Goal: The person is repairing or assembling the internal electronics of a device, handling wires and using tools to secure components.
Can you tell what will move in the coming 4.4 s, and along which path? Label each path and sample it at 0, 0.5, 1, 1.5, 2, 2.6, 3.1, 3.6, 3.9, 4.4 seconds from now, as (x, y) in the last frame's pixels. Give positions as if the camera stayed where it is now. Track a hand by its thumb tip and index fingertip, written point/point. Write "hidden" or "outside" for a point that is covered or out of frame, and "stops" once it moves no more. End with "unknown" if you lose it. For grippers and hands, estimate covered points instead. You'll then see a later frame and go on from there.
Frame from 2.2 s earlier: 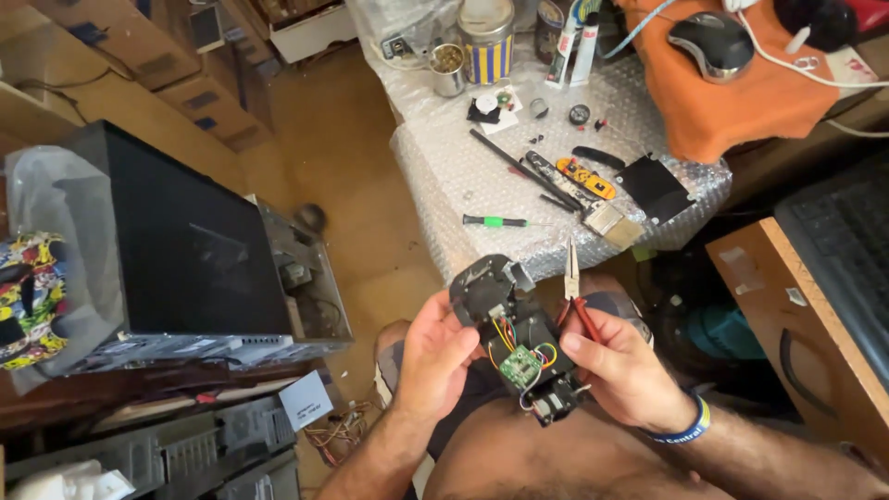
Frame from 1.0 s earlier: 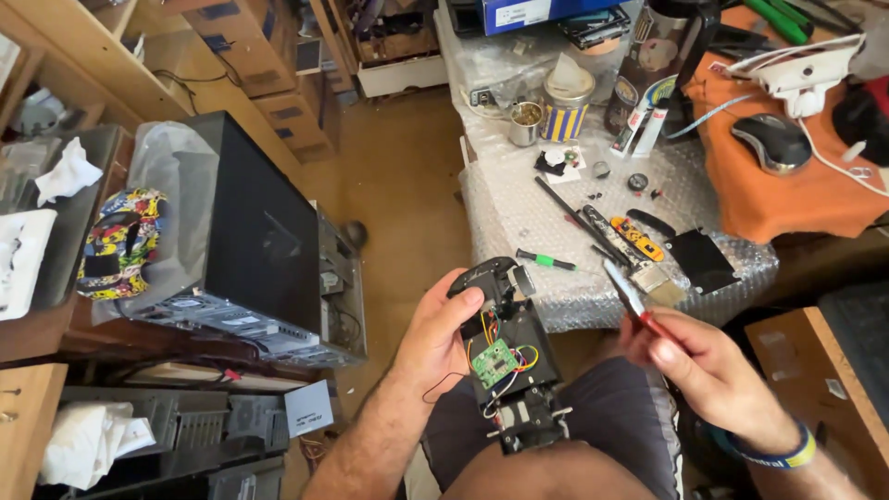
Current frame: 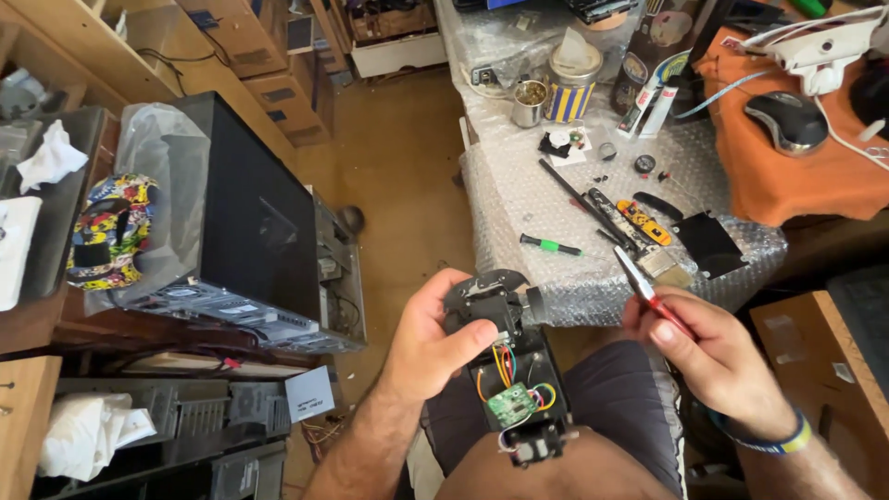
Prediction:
black toy car chassis with green circuit board: (510, 368) (514, 353) (503, 345) (506, 341) (528, 359) (523, 313) (519, 309) (507, 302) (507, 301) (508, 294)
red-handled needle-nose pliers: (650, 299) (571, 237) (537, 211) stops
green and black precision screwdriver: (550, 244) (550, 244) (550, 244) (550, 244) (550, 244) (550, 244) (550, 244) (550, 244) (542, 237) (580, 217)
left hand: (494, 327)/(482, 299) (501, 324)/(490, 290) (497, 317)/(486, 286) (493, 307)/(484, 280) (513, 317)/(503, 289) (511, 299)/(517, 289) (495, 288)/(518, 291) (492, 287)/(520, 287) (490, 281)/(513, 278) (496, 277)/(513, 270)
right hand: (656, 326)/(626, 326) (568, 261)/(580, 250) (539, 233)/(552, 218) (550, 259)/(541, 251) (568, 351)/(560, 358) (560, 317)/(553, 323) (550, 315)/(544, 320) (547, 299)/(548, 300) (533, 241)/(535, 230) (579, 204)/(582, 171)

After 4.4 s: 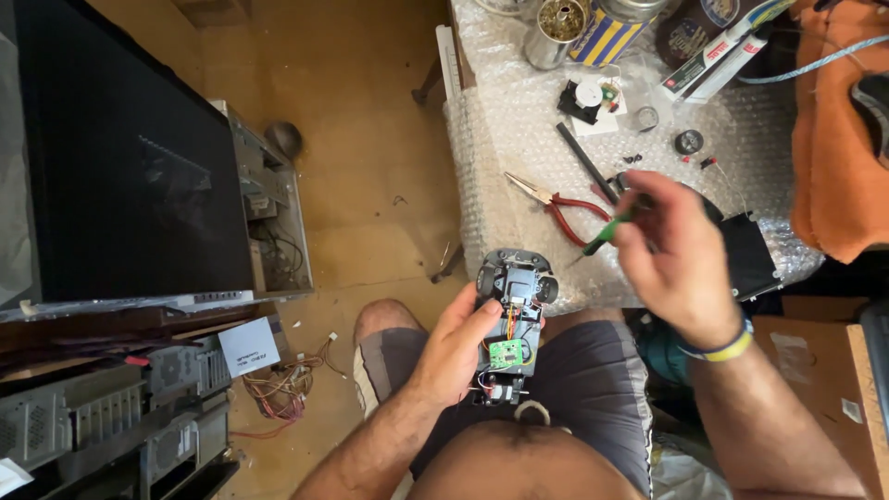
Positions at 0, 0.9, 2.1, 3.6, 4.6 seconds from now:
green and black precision screwdriver: (611, 229) (611, 258) (582, 238) (575, 232) hidden
left hand: (497, 305)/(514, 288) (508, 295)/(522, 284) (509, 281)/(521, 284) (508, 283)/(519, 286) (507, 289)/(520, 285)
right hand: (623, 226)/(635, 179) (626, 264)/(641, 238) (559, 258)/(601, 226) (548, 259)/(637, 240) (559, 256)/(587, 228)

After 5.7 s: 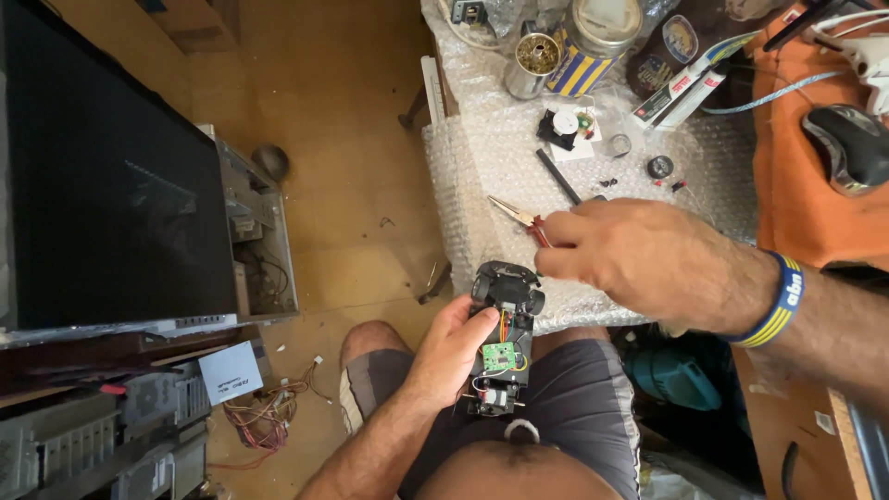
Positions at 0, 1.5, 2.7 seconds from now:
right hand: (582, 268)/(562, 276) (604, 253)/(605, 229) (565, 233)/(528, 182)

